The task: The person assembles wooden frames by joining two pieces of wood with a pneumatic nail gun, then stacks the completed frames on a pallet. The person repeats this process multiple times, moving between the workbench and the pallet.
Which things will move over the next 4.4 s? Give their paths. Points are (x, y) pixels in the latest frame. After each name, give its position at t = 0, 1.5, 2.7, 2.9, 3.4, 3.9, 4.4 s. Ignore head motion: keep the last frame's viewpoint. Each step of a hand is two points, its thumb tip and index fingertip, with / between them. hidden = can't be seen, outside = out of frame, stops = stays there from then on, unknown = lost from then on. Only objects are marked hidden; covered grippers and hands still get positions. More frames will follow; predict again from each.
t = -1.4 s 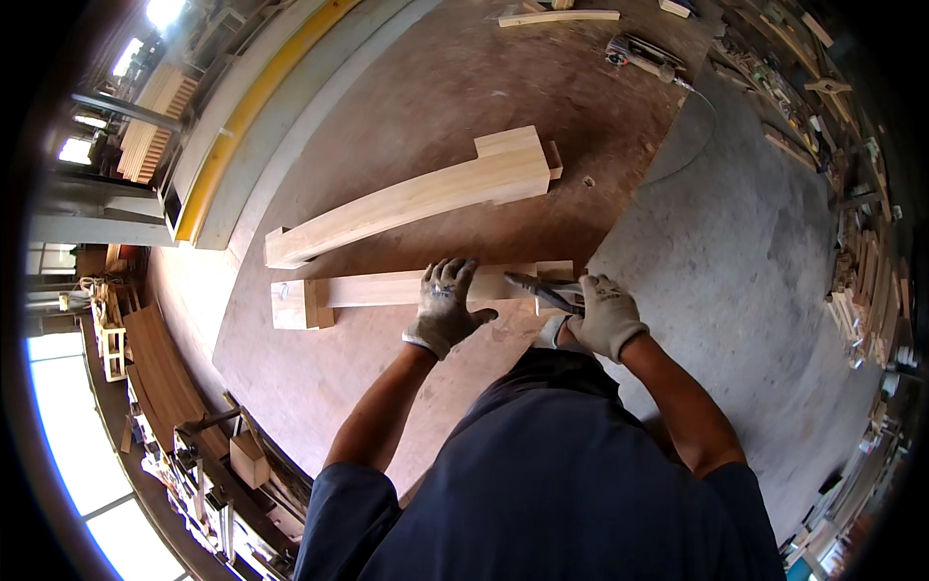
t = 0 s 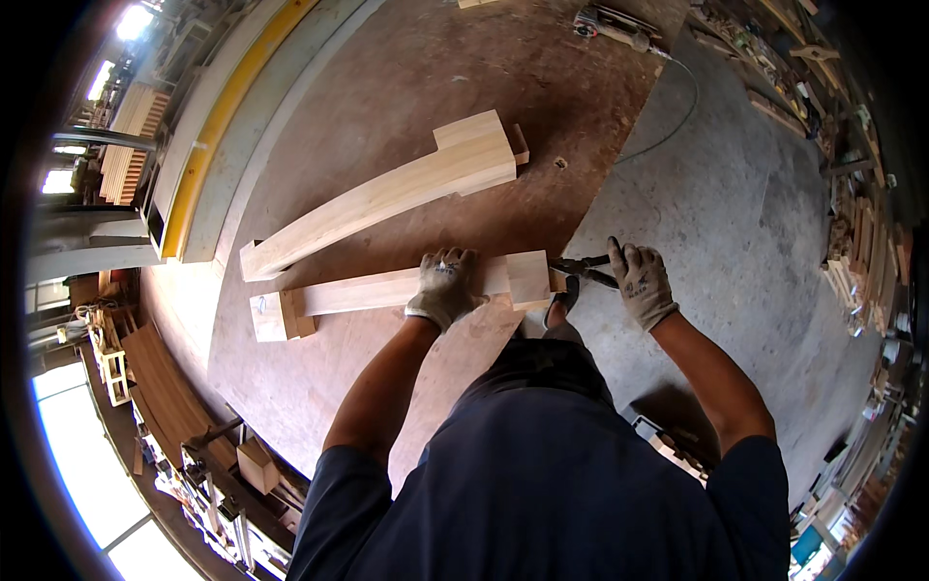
black-handled pliers: (585, 269) (593, 292) (595, 284) (598, 293) (598, 301) (592, 308) (632, 338)
left hand: (485, 299)/(474, 251) (486, 296)/(476, 254) (488, 294)/(476, 252) (489, 293)/(479, 251) (488, 296)/(479, 254) (486, 297)/(477, 250) (410, 292)/(401, 260)
right hand: (622, 272)/(613, 240) (602, 318)/(602, 307) (632, 281)/(620, 254) (632, 308)/(629, 286) (613, 330)/(620, 327) (593, 341)/(587, 343) (628, 355)/(631, 361)

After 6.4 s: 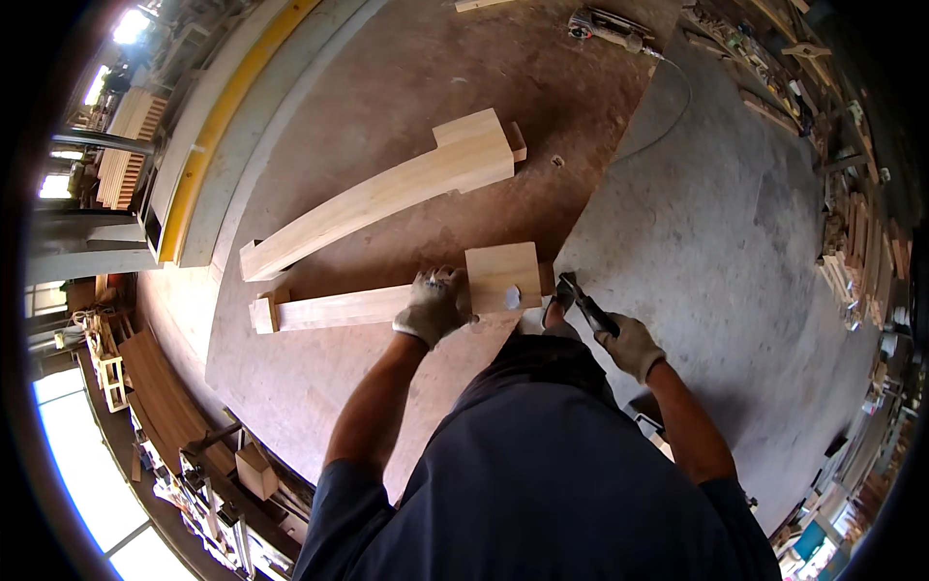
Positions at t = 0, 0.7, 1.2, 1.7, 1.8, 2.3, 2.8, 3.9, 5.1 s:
curved wooden leg with block ends: (414, 302) (404, 270) (398, 272) (400, 272) (401, 271) (403, 287) stops
black-handled pliers: (588, 306) (585, 259) (578, 241) (578, 242) (578, 244) (587, 273) (591, 290) stops
left hand: (474, 321)/(462, 275) (463, 262)/(450, 237) (469, 260)/(450, 241) (472, 266)/(453, 236) (474, 276)/(455, 234) (471, 308)/(458, 262) stops
right hand: (598, 333)/(599, 319) (614, 286)/(612, 256) (615, 242)/(608, 210) (618, 246)/(608, 215) (619, 253)/(612, 224) (605, 298)/(618, 290) (587, 319)/(582, 319) (623, 278)/(616, 247) (625, 287)/(621, 257)

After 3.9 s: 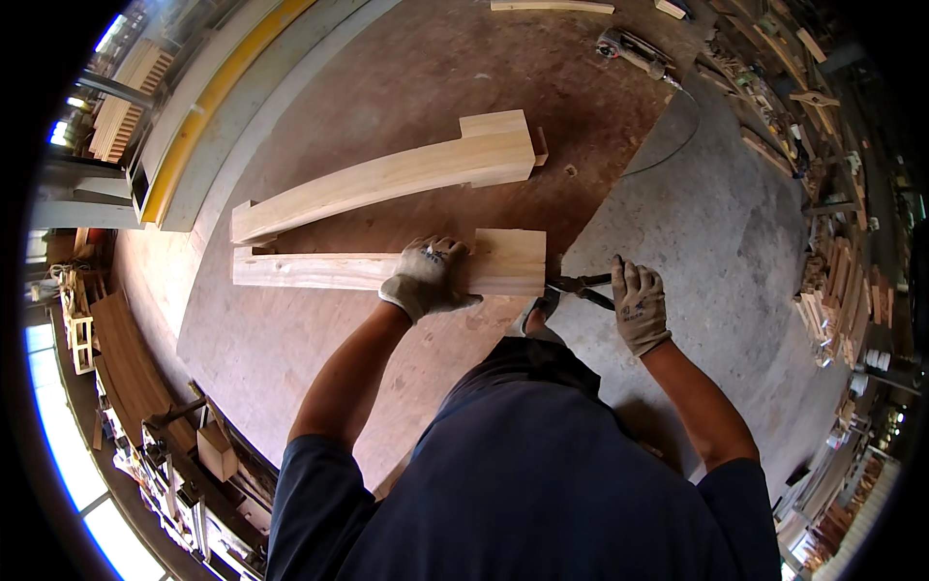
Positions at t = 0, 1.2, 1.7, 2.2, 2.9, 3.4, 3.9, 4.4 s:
black-handled pliers: (585, 288) (586, 293) (585, 290) (586, 287) (585, 296) (590, 298) (581, 317) (591, 312)
left hand: (472, 299)/(465, 252) (474, 300)/(466, 252) (472, 302)/(463, 256) (473, 300)/(465, 253) (479, 298)/(471, 255) (479, 298)/(473, 255) (479, 301)/(471, 254) (436, 297)/(435, 238)
right hand: (620, 290)/(618, 259) (620, 299)/(621, 269) (623, 301)/(623, 274) (628, 290)/(628, 258) (621, 306)/(620, 282) (609, 319)/(620, 311) (580, 334)/(579, 338) (590, 336)/(589, 336)

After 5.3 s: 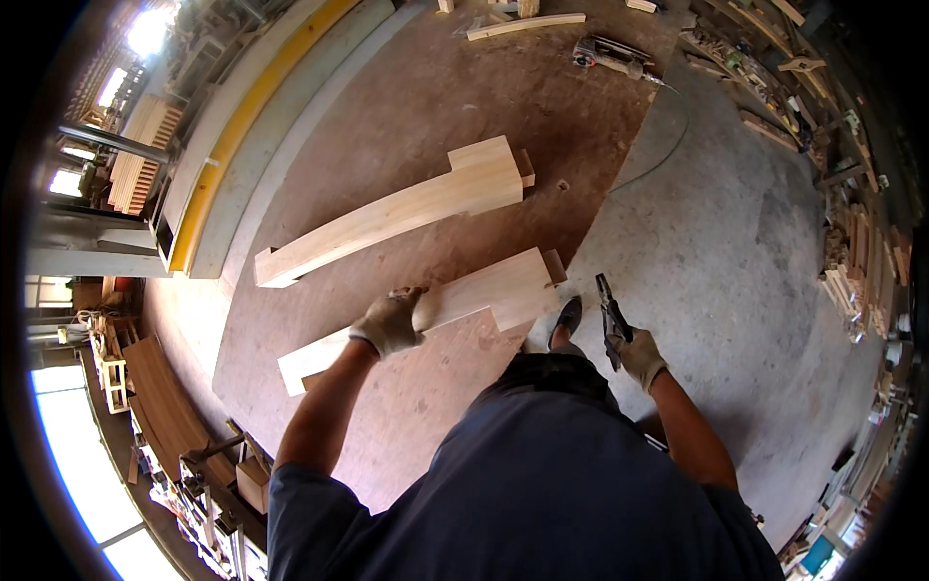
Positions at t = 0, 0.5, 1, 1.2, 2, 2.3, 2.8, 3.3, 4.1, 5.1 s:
curved wooden leg with block ends: (428, 309) (421, 311) (419, 311) (419, 310) (421, 312) (419, 312) (421, 311) (419, 311) (420, 311) (409, 307)
black-handled pliers: (611, 314) (599, 305) (589, 286) (585, 285) (593, 299) (584, 308) (591, 301) (586, 300) (594, 312) (555, 239)
left hand: (423, 336)/(423, 286) (438, 321)/(442, 277) (469, 313)/(469, 273) (468, 314)/(470, 274) (468, 314)/(470, 275) (468, 313)/(470, 274) (469, 311)/(471, 273) (466, 311)/(469, 274) (470, 315)/(470, 275) (450, 318)/(446, 272)
right hand: (609, 338)/(608, 343) (607, 334)/(610, 322) (625, 296)/(619, 267) (623, 289)/(616, 259) (607, 323)/(617, 318) (586, 336)/(585, 341) (618, 324)/(620, 295) (625, 304)/(618, 273) (597, 334)/(597, 346) (627, 343)/(634, 350)

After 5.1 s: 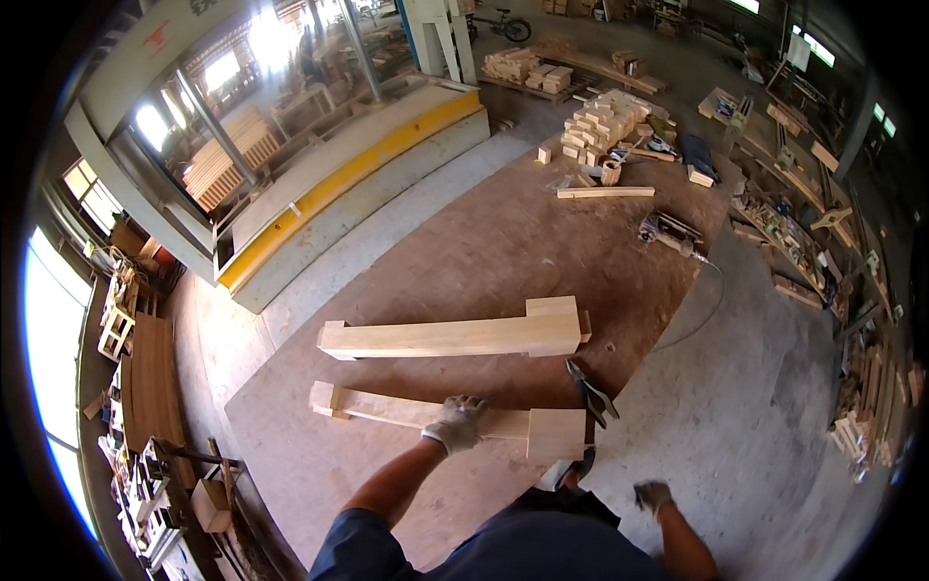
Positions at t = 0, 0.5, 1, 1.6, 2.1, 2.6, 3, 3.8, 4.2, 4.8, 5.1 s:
curved wooden leg with block ends: (447, 418) (450, 430) (557, 486) (659, 453) (760, 363) (818, 310) (809, 321) (806, 370) (806, 400) (809, 458) (805, 485)
left hand: (481, 437)/(489, 398) (475, 441)/(477, 415) (574, 505)/(550, 485) (670, 466)/(650, 443) (766, 379)/(760, 357) (823, 319)/(819, 308) (834, 312)/(831, 310) (827, 351)/(820, 360) (835, 389)/(829, 396) (842, 453)/(833, 460) (836, 478)/(828, 480)
right hand: (630, 489)/(635, 496) (635, 517)/(629, 521) (651, 537)/(646, 540) (695, 534)/(688, 538) (731, 490)/(725, 497) (755, 470)/(748, 477) (820, 421)/(802, 414) (783, 481)/(777, 479) (743, 506)/(743, 495) (723, 516)/(721, 511) (731, 493)/(726, 497)

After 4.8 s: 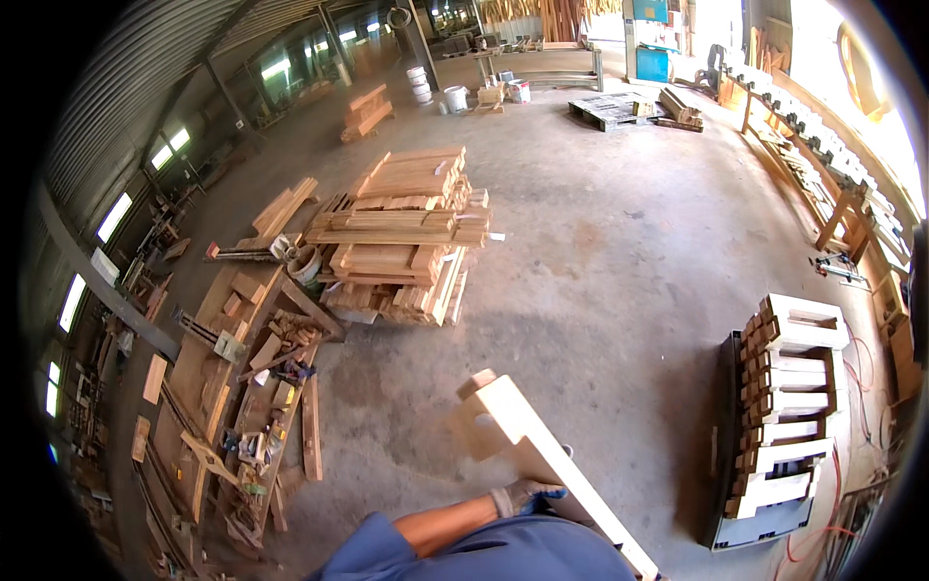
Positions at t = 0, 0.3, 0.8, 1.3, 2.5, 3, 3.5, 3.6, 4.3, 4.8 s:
curved wooden leg with block ends: (555, 472) (591, 452) (616, 449) (686, 451) (792, 445) (811, 441) (803, 431) (803, 431) (805, 438) (806, 449)
left hand: (565, 488)/(571, 481) (597, 444)/(597, 455) (636, 426)/(638, 429) (704, 435)/(702, 437) (795, 404)/(793, 405) (627, 386)/(616, 388) (590, 400)/(581, 409) (587, 401)/(576, 411) (579, 410)/(568, 411) (580, 402)/(571, 405)
right hand: (651, 560)/(643, 557) outside outside/(603, 580) outside/(668, 580) (778, 463)/(782, 478) (804, 436)/(801, 445) (794, 421)/(792, 438) (794, 420)/(792, 437) (804, 435)/(796, 441) (799, 446)/(803, 463)

